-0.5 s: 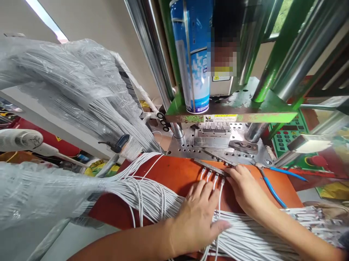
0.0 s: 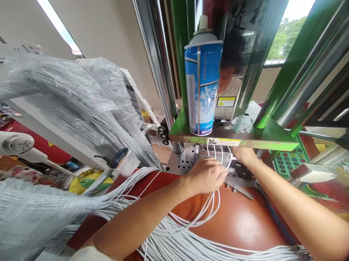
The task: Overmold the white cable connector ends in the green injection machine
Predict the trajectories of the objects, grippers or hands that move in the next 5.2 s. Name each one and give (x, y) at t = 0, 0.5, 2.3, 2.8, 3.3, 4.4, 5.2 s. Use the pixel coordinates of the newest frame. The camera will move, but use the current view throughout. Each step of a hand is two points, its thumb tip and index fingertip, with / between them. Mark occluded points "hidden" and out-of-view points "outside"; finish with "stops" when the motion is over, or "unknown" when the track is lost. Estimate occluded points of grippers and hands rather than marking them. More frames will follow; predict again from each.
slotted metal jig bar: (237, 189) (237, 189) (237, 189) (237, 189) (237, 189) (237, 189) (223, 186)
small bunch of white cables: (219, 163) (219, 169) (189, 160) stops
small bunch of white cables: hidden hidden hidden outside outside outside (207, 214)
left hand: (226, 174)/(219, 179) (217, 160)/(219, 156) (142, 260)/(150, 239) outside (231, 229)/(233, 214) unknown

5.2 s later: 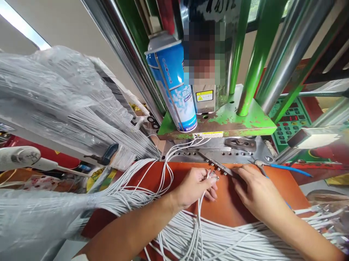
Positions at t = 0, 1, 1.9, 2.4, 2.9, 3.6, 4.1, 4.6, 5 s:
slotted metal jig bar: (219, 166) (215, 169) (217, 167) (217, 171) (216, 172) (217, 172) (217, 173) (216, 174) (216, 170)
small bunch of white cables: (202, 194) (202, 200) (202, 201) (199, 203) (201, 202) (199, 199) (198, 200) (199, 199) (201, 194)
left hand: (221, 177)/(215, 184) (220, 178)/(219, 187) (211, 173)/(211, 182) (213, 176)/(212, 185) (215, 174)/(211, 187) (208, 170)/(208, 177) (209, 169)/(207, 178) (208, 168)/(207, 178) (204, 167)/(201, 176)
right hand: (237, 178)/(233, 177) (225, 182)/(228, 186) (227, 181)/(225, 178) (225, 186)/(223, 184) (224, 185)/(222, 182) (226, 186)/(222, 183) (224, 190)/(220, 182) (225, 188)/(222, 185) (227, 183)/(226, 183)

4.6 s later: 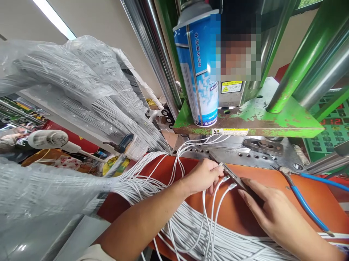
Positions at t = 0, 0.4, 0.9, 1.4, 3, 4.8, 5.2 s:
slotted metal jig bar: (231, 175) (232, 171) (230, 176) (227, 173) (231, 180) (228, 178) (236, 166)
small bunch of white cables: (194, 143) (194, 143) (194, 143) (194, 143) (219, 131) hidden hidden
small bunch of white cables: (212, 199) (214, 194) (211, 199) (216, 201) (217, 199) (216, 195) (231, 191)
left hand: (223, 168)/(221, 178) (218, 166)/(215, 175) (218, 168)/(211, 175) (225, 178)/(218, 183) (207, 141)/(210, 142) outside/(236, 221) outside/(221, 234)

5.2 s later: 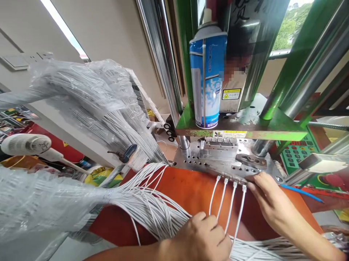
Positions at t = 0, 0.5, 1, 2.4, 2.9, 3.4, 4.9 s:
small bunch of white cables: (227, 202) (224, 154) (223, 160) (205, 164) stops
left hand: outside/(221, 240) (228, 159)/(222, 162) (221, 151)/(224, 151) unknown

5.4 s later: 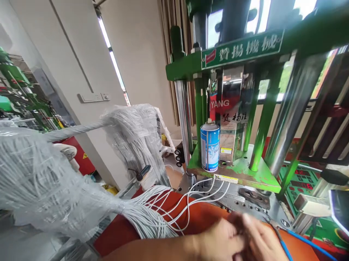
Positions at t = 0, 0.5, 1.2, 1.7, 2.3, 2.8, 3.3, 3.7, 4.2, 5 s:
slotted metal jig bar: (229, 210) (239, 219) (232, 218) (231, 219) (234, 219) (235, 220) (235, 217) (233, 217) (234, 215) (229, 217)
small bunch of white cables: hidden (214, 232) (216, 240) (215, 241) (217, 241) (216, 242) (220, 237) (217, 240) (217, 238) (218, 241)
left hand: (250, 233)/(246, 248) (233, 216)/(229, 226) (232, 230)/(231, 238) (234, 229)/(230, 239) (228, 220)/(227, 230) (228, 220)/(228, 230) (226, 218)/(223, 223) (227, 217)/(223, 223) (218, 208)/(217, 214) (224, 222)/(217, 227)
right hand: (243, 223)/(235, 215) (248, 229)/(245, 225) (239, 231)/(237, 229) (241, 237)/(236, 235) (241, 231)/(238, 232) (242, 231)/(238, 227) (244, 228)/(242, 226) (242, 232)/(237, 225) (246, 230)/(243, 229) (241, 233)/(238, 228)

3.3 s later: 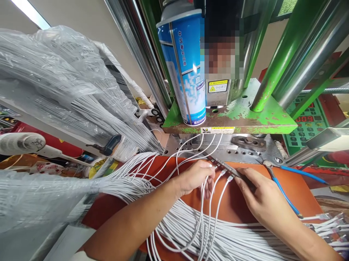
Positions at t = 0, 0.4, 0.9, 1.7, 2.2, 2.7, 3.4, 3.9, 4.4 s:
slotted metal jig bar: (227, 169) (225, 171) (227, 169) (221, 171) (219, 172) (219, 174) (220, 175) (226, 179) (226, 179)
small bunch of white cables: (198, 150) (198, 150) (198, 150) (198, 150) (198, 150) (206, 149) (211, 146) (212, 143) (209, 139)
left hand: (218, 172)/(214, 178) (219, 171)/(214, 178) (209, 164)/(207, 170) (215, 177)/(208, 181) (212, 175)/(207, 181) (204, 153)/(202, 147) (221, 156)/(214, 147) (220, 133)/(221, 139) (216, 123)/(219, 132)
right hand: (237, 178)/(234, 176) (235, 183)/(229, 176) (239, 180)/(236, 178) (234, 183)/(230, 178) (231, 185)/(226, 179) (232, 182)/(226, 176) (235, 177)/(228, 174) (226, 113)/(226, 118) (225, 112)/(228, 105)

